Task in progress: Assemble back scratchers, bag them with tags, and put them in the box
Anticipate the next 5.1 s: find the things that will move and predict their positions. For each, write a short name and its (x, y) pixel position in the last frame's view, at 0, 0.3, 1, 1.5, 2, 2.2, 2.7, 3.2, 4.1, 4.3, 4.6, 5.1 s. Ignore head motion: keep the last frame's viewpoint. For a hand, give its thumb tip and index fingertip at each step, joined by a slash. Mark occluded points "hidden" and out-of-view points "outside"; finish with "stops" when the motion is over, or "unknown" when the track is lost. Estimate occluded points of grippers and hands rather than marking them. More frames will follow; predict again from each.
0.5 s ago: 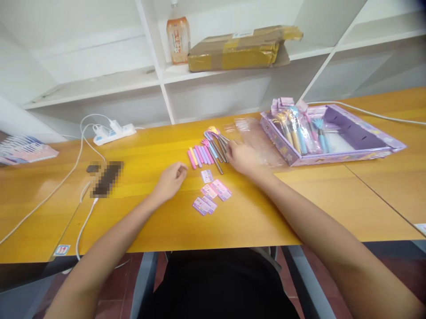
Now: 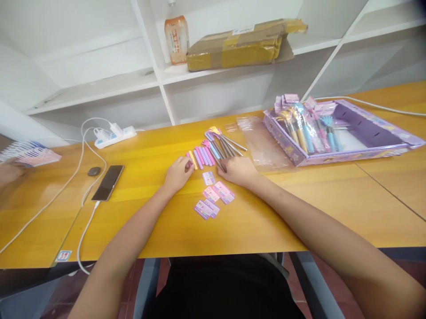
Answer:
pink handle grip: (189, 158) (190, 161) (192, 217) (212, 229) (213, 233) (212, 232) (209, 230) (207, 222) stops
telescopic metal rod with pink claw: (216, 157) (217, 154) (286, 196) (277, 234) (276, 229) (276, 229) (260, 222) (247, 206) (235, 216) (235, 216) stops
left hand: (193, 166)/(194, 167) (190, 169)/(189, 162) (187, 222)/(186, 226) (206, 231)/(207, 234) (207, 236)/(208, 239) (207, 235)/(207, 239) (204, 230)/(211, 232) (204, 227)/(212, 220) (203, 227)/(212, 223) (203, 227)/(212, 224) (204, 228)/(213, 224) (206, 229)/(214, 226)
right hand: (218, 167)/(225, 170) (219, 163)/(227, 168) (247, 205)/(247, 207) (247, 218)/(241, 228) (244, 223)/(241, 232) (241, 219)/(240, 229) (222, 213)/(211, 215) (273, 181)/(250, 188) (252, 197)/(231, 216) (250, 199)/(228, 217) (247, 202)/(225, 216) (248, 205)/(227, 220)

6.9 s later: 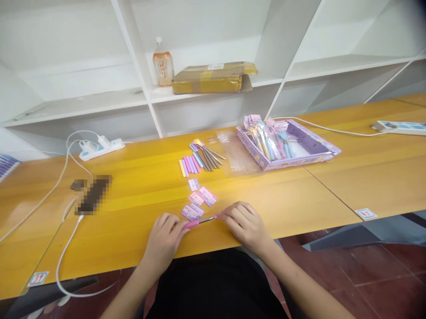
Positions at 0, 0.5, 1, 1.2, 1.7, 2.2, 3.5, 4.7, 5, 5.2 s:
pink handle grip: (190, 225) (127, 223) (128, 221) (130, 221) (163, 220) (189, 222) (128, 218) (190, 221) (189, 223) (176, 220)
telescopic metal rod with pink claw: (214, 217) (226, 204) (225, 206) (225, 207) (220, 207) (211, 214) (223, 203) (211, 215) stops
left hand: (188, 227)/(189, 222) (122, 223)/(121, 223) (123, 223)/(127, 218) (125, 224)/(129, 218) (156, 224)/(162, 217) (185, 224)/(188, 218) (121, 221)/(125, 217) (186, 224)/(188, 220) (188, 225)/(189, 221) (165, 222)/(166, 221)
right hand: (224, 218)/(215, 219) (304, 186)/(305, 191) (308, 193)/(310, 195) (304, 194)/(305, 195) (264, 197)/(260, 198) (221, 212)/(212, 213) (298, 191)/(298, 192) (216, 212)/(218, 218) (216, 213)/(214, 217) (233, 207)/(232, 210)

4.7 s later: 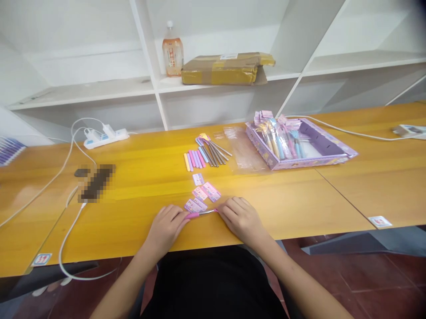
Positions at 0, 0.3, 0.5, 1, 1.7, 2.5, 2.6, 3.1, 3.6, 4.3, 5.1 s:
pink handle grip: (192, 215) (191, 217) (178, 213) (131, 212) (174, 223) (188, 224) (188, 224) (188, 226) (187, 225) (185, 216) (195, 231)
telescopic metal rod with pink claw: (214, 211) (213, 211) (212, 209) (230, 204) (219, 217) (213, 219) (215, 219) (215, 221) (214, 218) (198, 196) (193, 193)
clear plastic bag: hidden hidden hidden hidden hidden hidden hidden hidden hidden (197, 170) (189, 207)
left hand: (188, 218)/(190, 214) (190, 219)/(190, 215) (167, 215)/(168, 214) (130, 214)/(128, 213) (170, 225)/(174, 222) (189, 226)/(193, 223) (189, 227)/(193, 223) (191, 228)/(193, 226) (190, 227)/(188, 229) (187, 229)/(195, 227) (209, 236)/(210, 244)
right hand: (220, 208)/(221, 214) (219, 209)/(217, 213) (238, 204)/(236, 207) (304, 201)/(308, 201) (251, 216)/(246, 218) (220, 217)/(220, 221) (220, 217)/(220, 220) (220, 219)/(221, 225) (253, 163)/(258, 159) (222, 204)/(219, 197) (198, 218)/(199, 212)

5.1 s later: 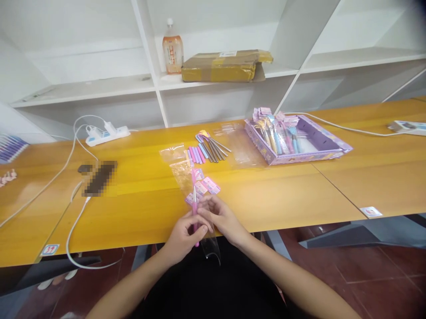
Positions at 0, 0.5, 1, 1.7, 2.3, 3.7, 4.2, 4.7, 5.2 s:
pink handle grip: (196, 222) (217, 205) (228, 229) (215, 228) (203, 217) (187, 210) (186, 212) (189, 247) (185, 265)
telescopic metal rod with pink claw: (194, 186) (232, 169) (203, 216) (191, 214) (167, 201) (169, 186) (168, 185) (177, 205) (172, 226)
clear plastic bag: (190, 199) (168, 199) (150, 191) (158, 191) (159, 199) (168, 187) (169, 188) (180, 217) (181, 247)
left hand: (209, 226)/(211, 233) (194, 213)/(198, 216) (169, 198)/(170, 202) (183, 207)/(185, 209) (175, 204)/(177, 205) (195, 218)/(198, 219) (200, 224)/(198, 219) (178, 206)/(180, 200) (168, 196)/(170, 205)
right hand: (199, 209)/(200, 204) (224, 190)/(221, 188) (223, 226)/(219, 233) (211, 224)/(207, 222) (213, 226)/(216, 221) (197, 224)/(198, 222) (195, 219)/(198, 214) (192, 258)/(200, 256) (193, 206)/(197, 198)

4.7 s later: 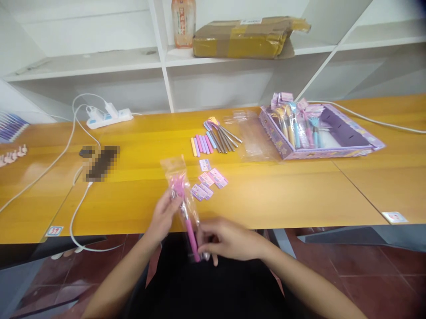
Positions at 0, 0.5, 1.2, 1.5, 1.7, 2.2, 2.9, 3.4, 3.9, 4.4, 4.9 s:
pink handle grip: (193, 241) (188, 257) (185, 257) (188, 250) stops
telescopic metal rod with pink claw: (181, 197) (175, 217) (175, 216) (181, 213) stops
clear plastic bag: (184, 209) (184, 240) (183, 239) (186, 225) stops
pink and purple paper tag: (198, 193) (197, 192) (175, 184) (174, 174) (174, 173) (175, 179) (175, 183) (177, 188) (174, 186) stops
left hand: (183, 198)/(184, 191) (172, 187)/(173, 196) (166, 187)/(175, 194) (177, 188)/(179, 182) (178, 189)/(179, 181) (179, 191)/(180, 180) (179, 192)/(180, 180) (176, 190)/(181, 184) stops
right hand: (196, 252)/(204, 250) (198, 197)/(202, 190) (180, 186)/(181, 188) (176, 173)/(179, 175) (175, 171)/(179, 173) (179, 179)/(181, 177) (173, 173)/(182, 171) (172, 180)/(177, 174) (176, 181)/(178, 182) (174, 181)/(179, 183) (175, 188)/(177, 182)

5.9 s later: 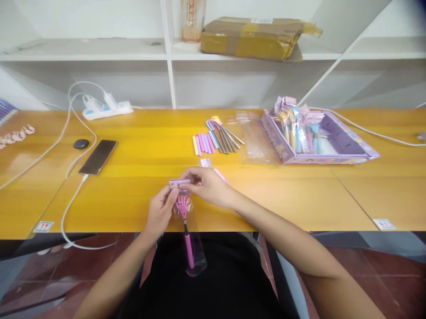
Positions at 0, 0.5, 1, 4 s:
pink handle grip: (189, 252) (210, 248) hidden hidden
telescopic metal rod with pink claw: (184, 214) (185, 210) (311, 120) hidden
clear plastic bag: (188, 229) (195, 227) (311, 123) hidden
pink and purple paper tag: (180, 184) (164, 182) (320, 95) hidden
left hand: (179, 188)/(184, 189) (169, 188)/(168, 181) (175, 188)/(180, 183) unknown
right hand: (179, 186)/(180, 183) (192, 240)/(201, 235) (315, 126)/(322, 123) (236, 140)/(236, 142)

